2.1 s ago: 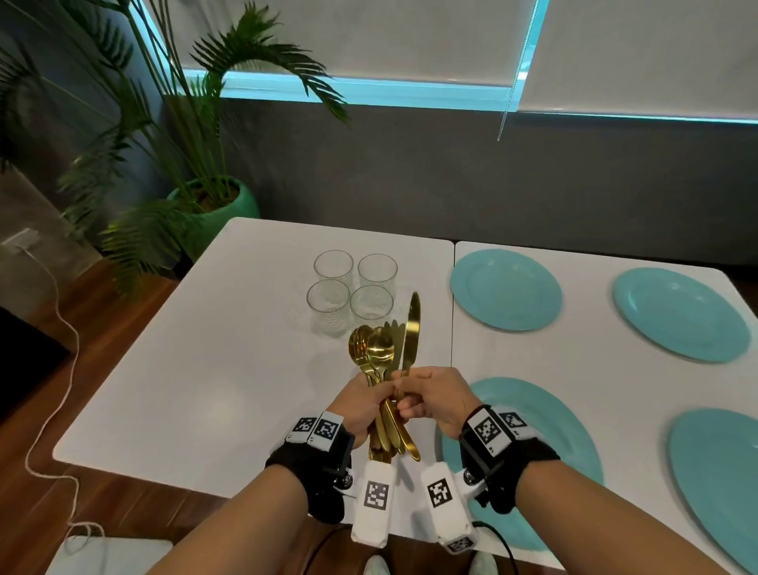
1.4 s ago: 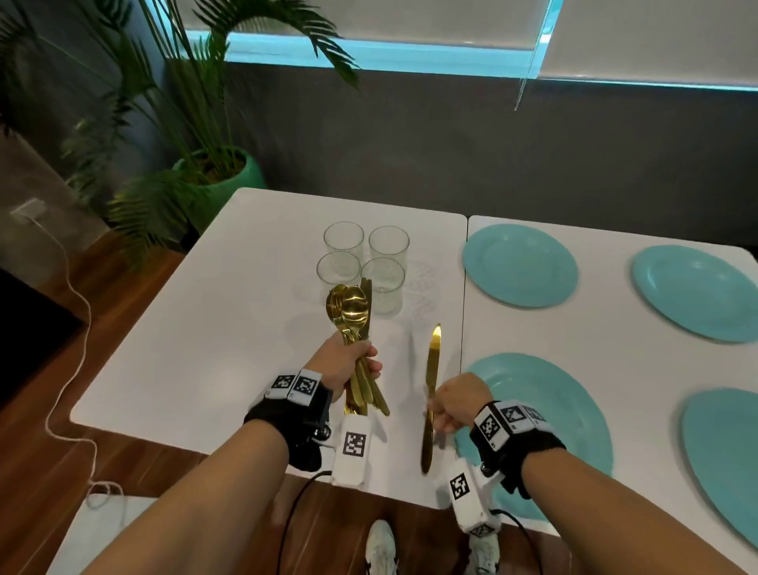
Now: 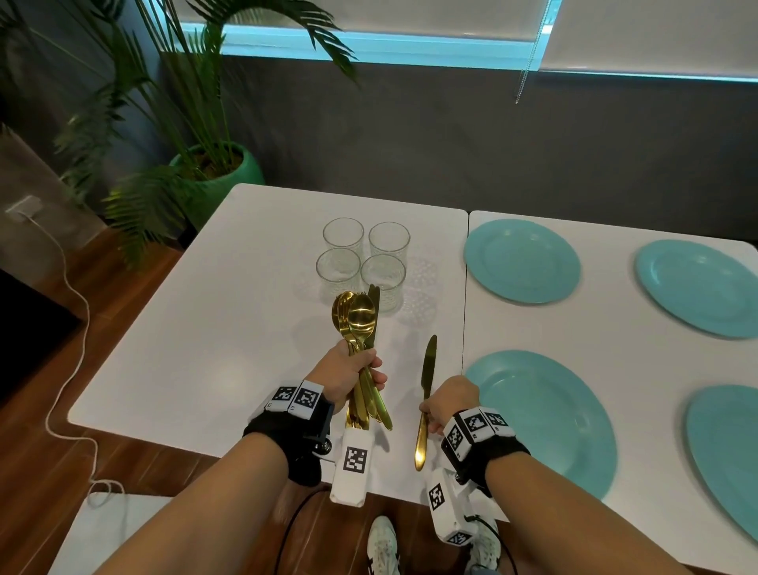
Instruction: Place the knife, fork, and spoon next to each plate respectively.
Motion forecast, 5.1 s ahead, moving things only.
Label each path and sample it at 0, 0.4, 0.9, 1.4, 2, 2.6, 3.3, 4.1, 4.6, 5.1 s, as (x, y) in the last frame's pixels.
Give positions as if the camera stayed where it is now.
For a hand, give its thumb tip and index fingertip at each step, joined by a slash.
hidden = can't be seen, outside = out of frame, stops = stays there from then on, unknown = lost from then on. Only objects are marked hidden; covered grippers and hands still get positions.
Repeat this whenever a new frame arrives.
bunch of gold cutlery: (360, 353) (370, 351) (449, 353) (554, 357) (557, 362) (557, 363) (565, 360) (521, 351) (513, 323) (532, 275)
gold knife: (425, 401) (435, 371) stops
gold knife: hidden hidden (459, 342) (638, 392) (634, 436) (640, 435) (639, 422) stops
gold knife: hidden hidden hidden hidden hidden hidden (609, 349) (577, 339) (600, 331) (644, 293)
gold knife: hidden hidden hidden hidden hidden hidden hidden (545, 342) (531, 305) (550, 257)
left hand: (374, 347)/(373, 348) (381, 346)/(386, 348) (468, 352)/(479, 354) (565, 358)/(579, 366) (569, 359)/(576, 361) (571, 359)/(576, 357) (583, 364)/(601, 371) (543, 356)/(556, 362) (536, 323)/(544, 327) (541, 277)/(549, 273)
right hand: (416, 403)/(431, 408) (422, 350)/(425, 361) (464, 358)/(466, 356) (660, 394)/(667, 396) (677, 448)/(666, 454) (691, 451)/(680, 455) (591, 364)/(574, 360) (547, 362)/(540, 357) (609, 327)/(603, 329) (643, 295)/(655, 297)

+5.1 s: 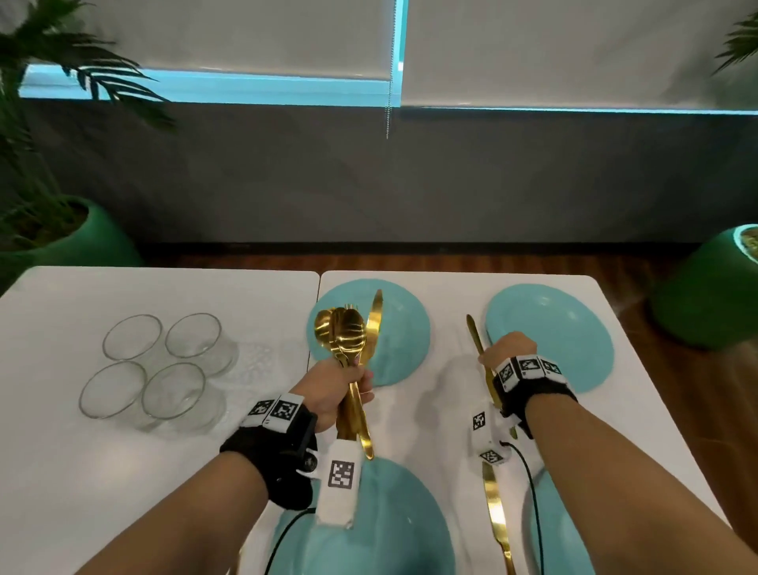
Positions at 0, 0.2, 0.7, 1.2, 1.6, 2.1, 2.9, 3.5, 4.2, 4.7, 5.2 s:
bunch of gold cutlery: (349, 372) (353, 351) (354, 342) (353, 337) (353, 338) (348, 346) (285, 384) (181, 367) (168, 334) (169, 336) (169, 342)
gold knife: (484, 359) (473, 346) (466, 317) (465, 311) (464, 310) (468, 330) stops
gold knife: (368, 346) (371, 329) (371, 320) (370, 315) (372, 316) (369, 329) (348, 375) (303, 331) (286, 324) (290, 320) (284, 321)
left hand: (362, 371)/(366, 368) (365, 351)/(370, 345) (365, 338)/(369, 333) (366, 336)/(370, 330) (367, 335)/(371, 330) (361, 343)/(366, 338) (298, 382)/(308, 382) (198, 348)/(207, 357) (180, 311)/(189, 330) (181, 312)/(193, 331) (183, 320)/(192, 334)
right hand: (486, 359)/(500, 357) (481, 343)/(485, 349) (472, 319)/(473, 316) (470, 314)/(472, 319) (469, 316)/(472, 320) (406, 302)/(404, 299) (321, 386)/(314, 385) (297, 327)/(310, 335) (290, 309)/(286, 321) (288, 308)/(296, 306) (279, 313)/(290, 316)

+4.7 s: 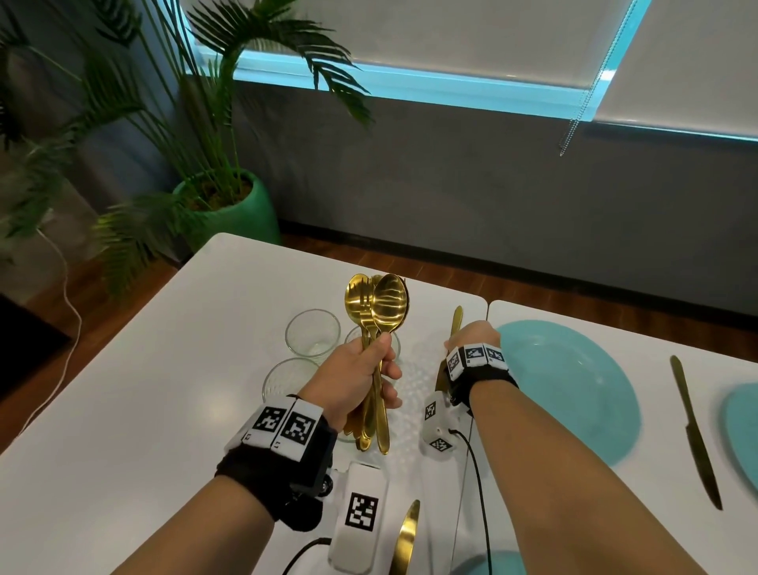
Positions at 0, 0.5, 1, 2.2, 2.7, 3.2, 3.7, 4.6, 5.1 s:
bunch of gold cutlery: (373, 353) (370, 359) (373, 381) (540, 449) (566, 445) (579, 437) (568, 418) (527, 365) (528, 371)
gold spoon: hidden hidden (395, 358) (630, 469) (671, 466) (694, 451) (670, 515) (667, 410) (672, 408)
gold spoon: hidden hidden hidden hidden hidden hidden (654, 437) (604, 367) (605, 373)
left hand: (389, 329)/(398, 354) (387, 337)/(395, 357) (382, 380)/(400, 400) (559, 444)/(578, 472) (598, 465)/(611, 470) (614, 458)/(600, 441) (581, 427)/(579, 415) (546, 362)/(543, 359) (546, 370)/(543, 365)
right hand: (456, 335)/(461, 334) (444, 338)/(462, 347) (416, 355)/(414, 350) (574, 499)/(570, 504) (597, 503)/(603, 502) (629, 493)/(649, 500) (640, 489)/(623, 490) (646, 402)/(661, 417) (650, 394)/(664, 412)

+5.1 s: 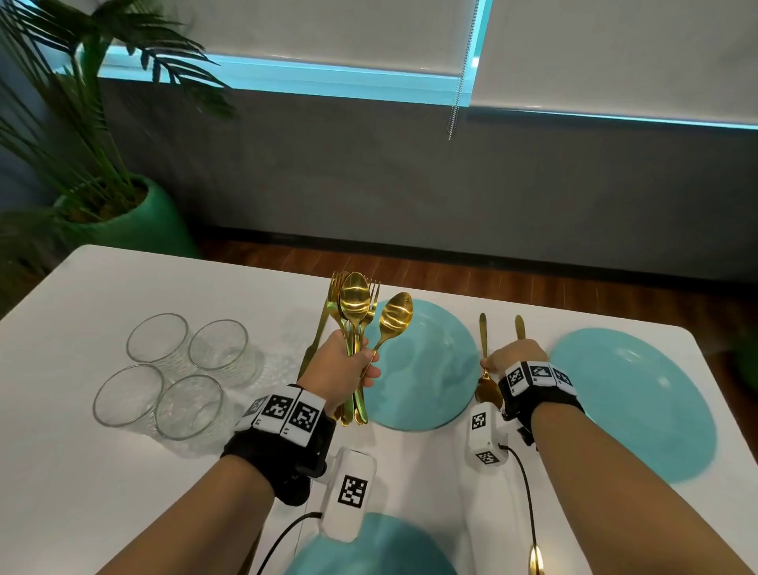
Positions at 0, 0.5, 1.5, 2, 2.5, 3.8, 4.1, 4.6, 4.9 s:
bunch of gold cutlery: (354, 346) (343, 354) (435, 398) (551, 387) (541, 368) (547, 396) (519, 417) (435, 381) (421, 375)
gold spoon: (381, 339) (378, 350) (575, 453) (748, 443) (716, 405) (709, 400) stops
gold fork: hidden hidden hidden hidden hidden (576, 389) (576, 427) (573, 439) (549, 375)
left hand: (369, 343)/(370, 339) (361, 350)/(365, 352) (452, 401)/(452, 404) (565, 384)/(569, 393) (556, 363)/(554, 371) (552, 393)/(570, 404) (535, 425)/(542, 450) (449, 392)/(450, 378) (436, 380)/(439, 369)
right hand: (484, 352)/(497, 366) (449, 319)/(448, 318) (601, 464)/(590, 462) (737, 446)/outside (711, 406)/(727, 416) (615, 384)/(599, 377) (554, 446)/(544, 452) (571, 423)/(569, 426) (547, 369)/(568, 371)

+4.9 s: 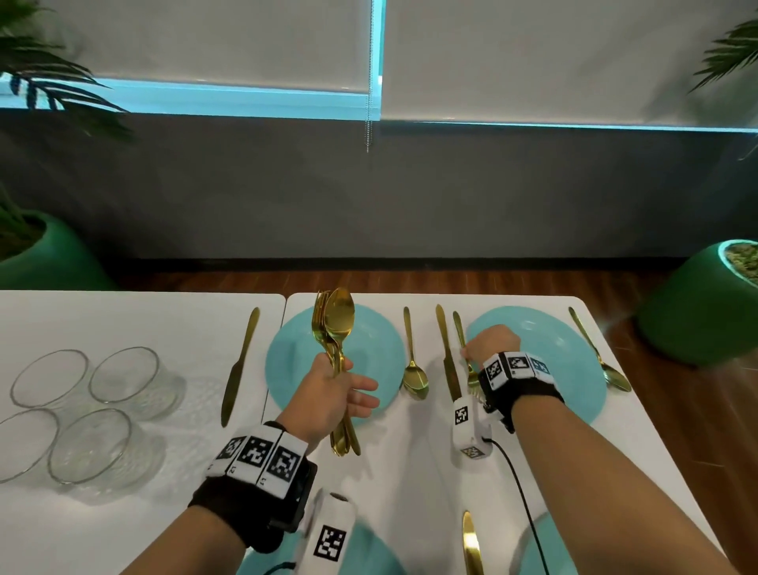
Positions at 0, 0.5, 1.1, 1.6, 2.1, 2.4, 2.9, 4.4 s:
bunch of gold cutlery: (338, 368) (324, 365) (325, 362) (327, 366) (323, 365) (323, 370) (326, 364) (267, 434)
gold fork: (467, 353) (454, 336) (454, 336) (454, 337) (459, 352) (458, 350) (458, 341) (458, 341)
left hand: (351, 371)/(354, 359) (341, 363)/(341, 355) (341, 360)/(343, 352) (345, 364)/(344, 357) (333, 365)/(341, 357) (335, 369)/(341, 363) (337, 365)/(344, 357) (277, 442)/(309, 439)
right hand: (463, 348)/(482, 347) (460, 337)/(465, 344) (457, 334)/(461, 341) (456, 336)/(461, 341) (461, 337)/(471, 343) (455, 340)/(466, 345) (436, 340)/(458, 340) (290, 443)/(288, 453)

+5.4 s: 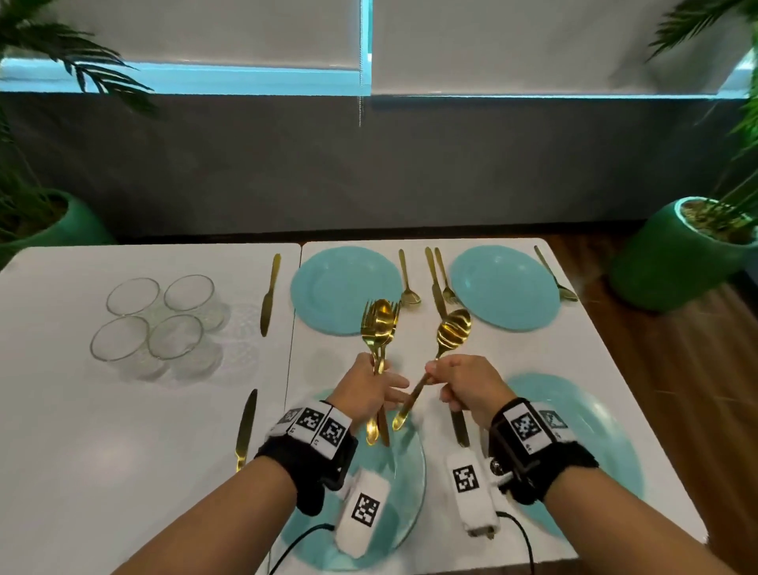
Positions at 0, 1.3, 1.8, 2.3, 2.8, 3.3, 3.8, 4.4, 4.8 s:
bunch of gold cutlery: (378, 365) (318, 386) (350, 388) (398, 389) (437, 381) (472, 377) (470, 374) (476, 381) (462, 399)
gold spoon: (432, 366) (429, 451) (430, 464) stops
gold spoon: hidden (313, 373) (348, 370) (410, 374) (592, 393) (659, 455) (639, 438) (648, 441) (648, 441)
gold fork: hidden hidden hidden hidden hidden hidden hidden (486, 380) (486, 397)
left hand: (394, 376)/(389, 369) (329, 396)/(334, 389) (355, 396)/(368, 386) (404, 397)/(418, 400) (439, 389)/(450, 388) (480, 383)/(487, 379) (475, 383)/(483, 378) (484, 392)/(490, 385) (468, 419)/(478, 404)
right hand: (428, 365)/(427, 375) (432, 443)/(448, 445) (357, 377)/(356, 376) (406, 380)/(406, 388) (589, 390)/(583, 400) (653, 452)/(663, 465) (632, 443)/(649, 454) (533, 388)/(532, 398) (482, 398)/(485, 409)

